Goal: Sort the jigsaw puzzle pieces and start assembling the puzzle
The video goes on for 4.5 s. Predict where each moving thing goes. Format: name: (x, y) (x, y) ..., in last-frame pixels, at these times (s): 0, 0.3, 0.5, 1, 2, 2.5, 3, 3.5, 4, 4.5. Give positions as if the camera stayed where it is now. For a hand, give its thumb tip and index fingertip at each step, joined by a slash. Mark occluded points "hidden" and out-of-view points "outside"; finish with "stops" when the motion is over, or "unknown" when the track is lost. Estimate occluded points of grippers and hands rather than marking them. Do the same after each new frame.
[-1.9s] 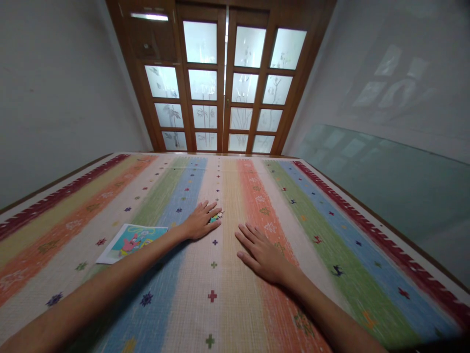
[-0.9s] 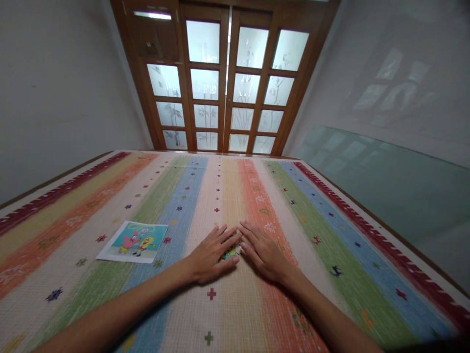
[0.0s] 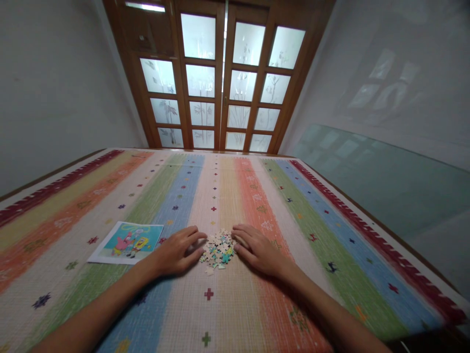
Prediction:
pile of jigsaw puzzle pieces: (218, 251) (215, 251) (212, 253) (212, 258) stops
left hand: (202, 249)/(206, 242) (204, 250)/(204, 251) (206, 250)/(203, 253) (205, 249)/(201, 253) (186, 213)/(185, 215) (182, 209)/(185, 210) (208, 247)/(215, 245) (211, 247)/(212, 249) (179, 215)/(177, 220) (178, 214)/(177, 216)
right hand: (235, 246)/(229, 237) (223, 252)/(218, 232) (209, 266)/(204, 238) (218, 271)/(210, 249) (218, 272)/(211, 250) (220, 272)/(212, 253) (222, 265)/(215, 256) (222, 263)/(217, 257) stops

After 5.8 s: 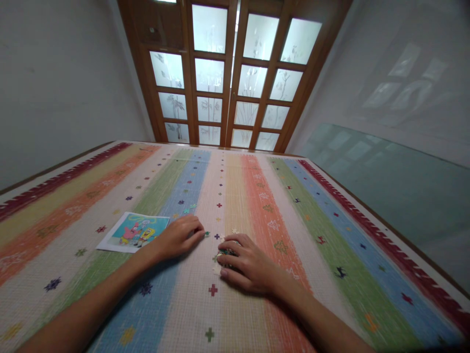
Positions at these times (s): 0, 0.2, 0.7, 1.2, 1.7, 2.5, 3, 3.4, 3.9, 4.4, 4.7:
green puzzle piece: (207, 233) (195, 215) (193, 210) (192, 212) (192, 212) (192, 212) hidden hidden hidden hidden hidden
left hand: (204, 232)/(202, 239) (194, 214)/(191, 220) (192, 210)/(192, 212) (219, 261)/(222, 254) (211, 251)/(221, 254) (216, 248)/(215, 256) (184, 215)/(182, 220) (185, 215)/(183, 217) (221, 249)/(221, 247) (226, 249)/(228, 246) (221, 241)/(219, 249)
right hand: (221, 274)/(217, 266) (222, 273)/(217, 266) (222, 272)/(216, 263) (228, 261)/(225, 262) (234, 259)/(227, 263) (229, 269)/(228, 270) (230, 268)/(229, 271) (235, 267)/(230, 270) (233, 254)/(227, 252) (234, 256)/(236, 264) (234, 256)/(238, 264)

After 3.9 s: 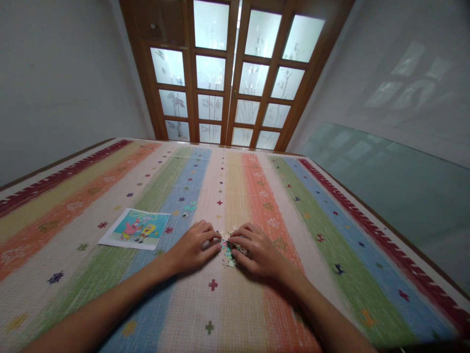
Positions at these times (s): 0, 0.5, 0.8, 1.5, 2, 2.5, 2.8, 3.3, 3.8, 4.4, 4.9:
left hand: (221, 245)/(221, 244) (226, 246)/(227, 243) (221, 237)/(219, 245) (191, 214)/(191, 215) (218, 236)/(221, 230) (218, 231)/(219, 235) (192, 208)/(189, 214) (185, 218)/(180, 222) (219, 240)/(219, 231) (226, 248)/(231, 242) (225, 241)/(229, 235)
right hand: (233, 251)/(227, 248) (234, 252)/(235, 260) (234, 252)/(237, 260) (241, 237)/(240, 243) (236, 238)/(233, 236) (242, 235)/(241, 239) (243, 234)/(238, 234) (240, 235)/(237, 237) (244, 241)/(231, 244) (237, 246)/(228, 241) (242, 238)/(242, 240)

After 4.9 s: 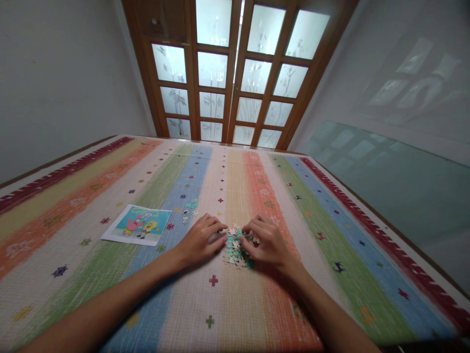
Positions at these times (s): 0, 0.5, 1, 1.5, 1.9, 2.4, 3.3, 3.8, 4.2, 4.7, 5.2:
left hand: (226, 237)/(229, 232) (233, 238)/(233, 238) (193, 206)/(193, 206) (193, 220)/(191, 220) (202, 220)/(202, 220) (226, 242)/(225, 243) (235, 252)/(233, 242) (222, 235)/(224, 237) (194, 213)/(196, 216) (181, 228)/(178, 230) (181, 231)/(179, 231)
right hand: (242, 235)/(243, 237) (252, 239)/(250, 239) (249, 231)/(248, 237) (245, 233)/(244, 238) (238, 244)/(232, 240) (241, 240)/(240, 243) (232, 241)/(234, 241) (234, 239)/(230, 239) (233, 245)/(230, 244) (238, 240)/(240, 243) (246, 232)/(238, 232)

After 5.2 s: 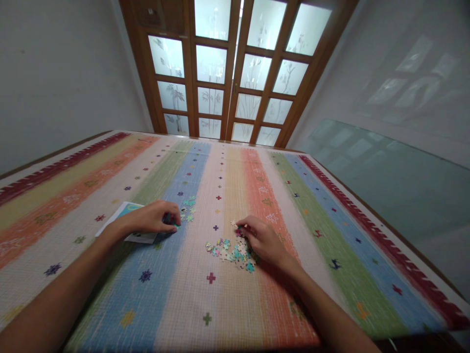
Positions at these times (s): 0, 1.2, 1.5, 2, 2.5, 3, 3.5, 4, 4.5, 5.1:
left hand: (178, 229)/(176, 228) (225, 257)/(229, 258) (230, 262)/(233, 257) (229, 261)/(230, 261) (229, 261)/(230, 260) (229, 264)/(236, 263) (231, 262)/(238, 258) (191, 220)/(187, 217) (183, 225)/(183, 222) (226, 231)/(228, 230)

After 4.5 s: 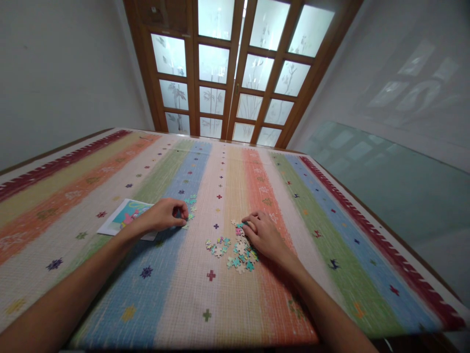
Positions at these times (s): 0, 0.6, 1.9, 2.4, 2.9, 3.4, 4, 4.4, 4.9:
left hand: (184, 223)/(184, 220) (226, 230)/(228, 229) (219, 259)/(227, 240) (222, 244)/(218, 252) (229, 263)/(232, 255) (229, 257)/(230, 259) (183, 190)/(183, 191) (188, 194)/(186, 196) (189, 198)/(187, 198)
right hand: (244, 226)/(242, 226) (246, 227)/(246, 229) (246, 232)/(240, 230) (237, 259)/(235, 258) (239, 255)/(238, 256) (238, 249)/(239, 252) (240, 241)/(238, 248) (240, 238)/(238, 245) (240, 237)/(240, 244)

